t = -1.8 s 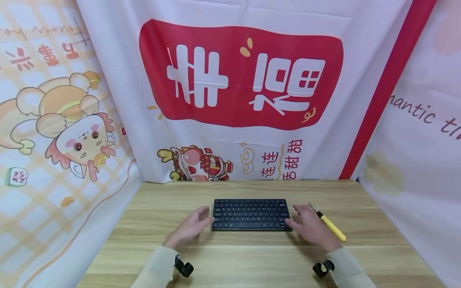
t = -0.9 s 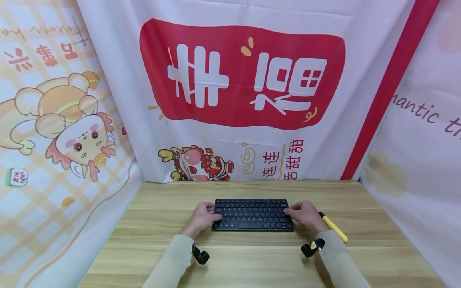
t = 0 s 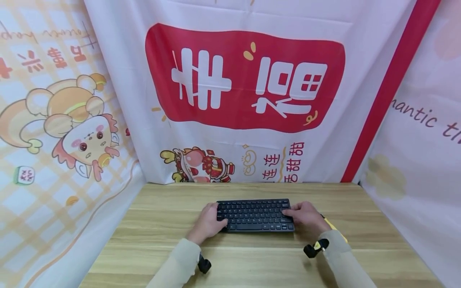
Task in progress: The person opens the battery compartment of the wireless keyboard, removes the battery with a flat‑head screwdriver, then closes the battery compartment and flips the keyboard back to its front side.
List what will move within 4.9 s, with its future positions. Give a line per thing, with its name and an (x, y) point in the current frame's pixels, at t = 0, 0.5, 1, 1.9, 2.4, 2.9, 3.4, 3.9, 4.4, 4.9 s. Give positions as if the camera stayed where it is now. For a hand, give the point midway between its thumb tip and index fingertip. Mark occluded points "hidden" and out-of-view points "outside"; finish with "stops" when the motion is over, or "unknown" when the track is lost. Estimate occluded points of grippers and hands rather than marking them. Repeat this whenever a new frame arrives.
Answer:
black wireless keyboard: (254, 216) (252, 210) (252, 211) (243, 198) (229, 183) (226, 192) (247, 197) (251, 214) (251, 221) (249, 224)
left hand: (220, 210) (256, 216) (265, 214) (247, 191) (225, 176) (210, 183) (204, 188) (210, 211) (210, 216) (210, 222)
right hand: (281, 212) (281, 202) (281, 200) (279, 191) (263, 205) (257, 204) (278, 194) (285, 213) (282, 221) (281, 222)

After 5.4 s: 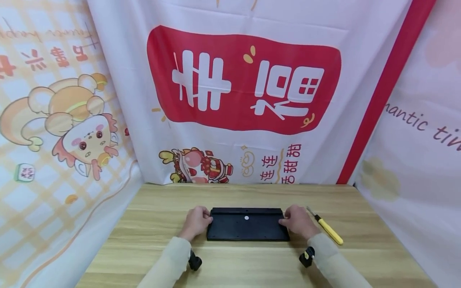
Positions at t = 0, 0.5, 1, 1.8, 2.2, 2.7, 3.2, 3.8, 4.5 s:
black battery cover: (272, 211) (271, 210) (271, 210) (270, 211) (269, 211) (269, 211) (270, 210) (271, 201) (273, 201)
right hand: (278, 221) (271, 212) (266, 211) (267, 212) (268, 211) (267, 211) (268, 210) (271, 202) (273, 203)

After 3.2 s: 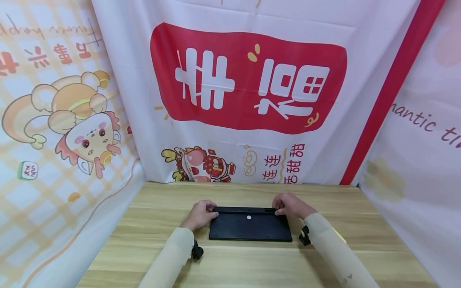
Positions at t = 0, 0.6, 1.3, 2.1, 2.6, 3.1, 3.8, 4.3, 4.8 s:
yellow-handled screwdriver: (334, 230) (334, 230) (334, 230) (334, 230) (334, 230) (329, 228) (328, 221) (325, 214) (310, 207)
black battery cover: (272, 210) (273, 201) stops
right hand: (271, 210) (274, 202) (276, 203) (295, 200) (320, 216) (324, 229) (324, 225) (321, 217) (304, 209)

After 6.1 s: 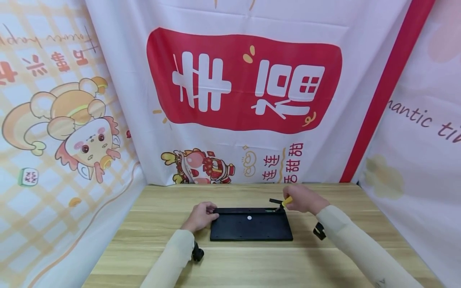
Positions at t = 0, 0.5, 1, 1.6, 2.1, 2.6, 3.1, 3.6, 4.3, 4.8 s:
yellow-handled screwdriver: (287, 202) (282, 198) (286, 199) (292, 203) (296, 207) (307, 206) (324, 202) (329, 215) (326, 220) (327, 224)
right hand: (282, 204) (277, 203) (282, 202) (289, 204) (292, 208) (302, 206) (317, 204) (323, 215) (321, 222) (319, 217)

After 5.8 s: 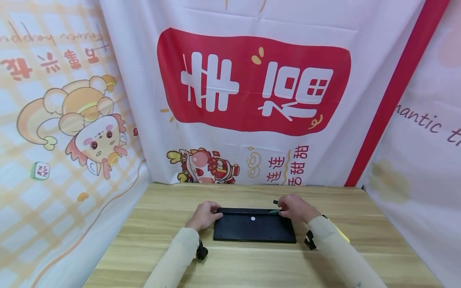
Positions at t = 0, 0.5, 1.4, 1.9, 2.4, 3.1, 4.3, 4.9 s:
small green battery: (274, 211) (274, 211) (275, 206) (263, 199) stops
right hand: (275, 210) (274, 212) (275, 205) (264, 199) (262, 200) (264, 201) (279, 204) (279, 205)

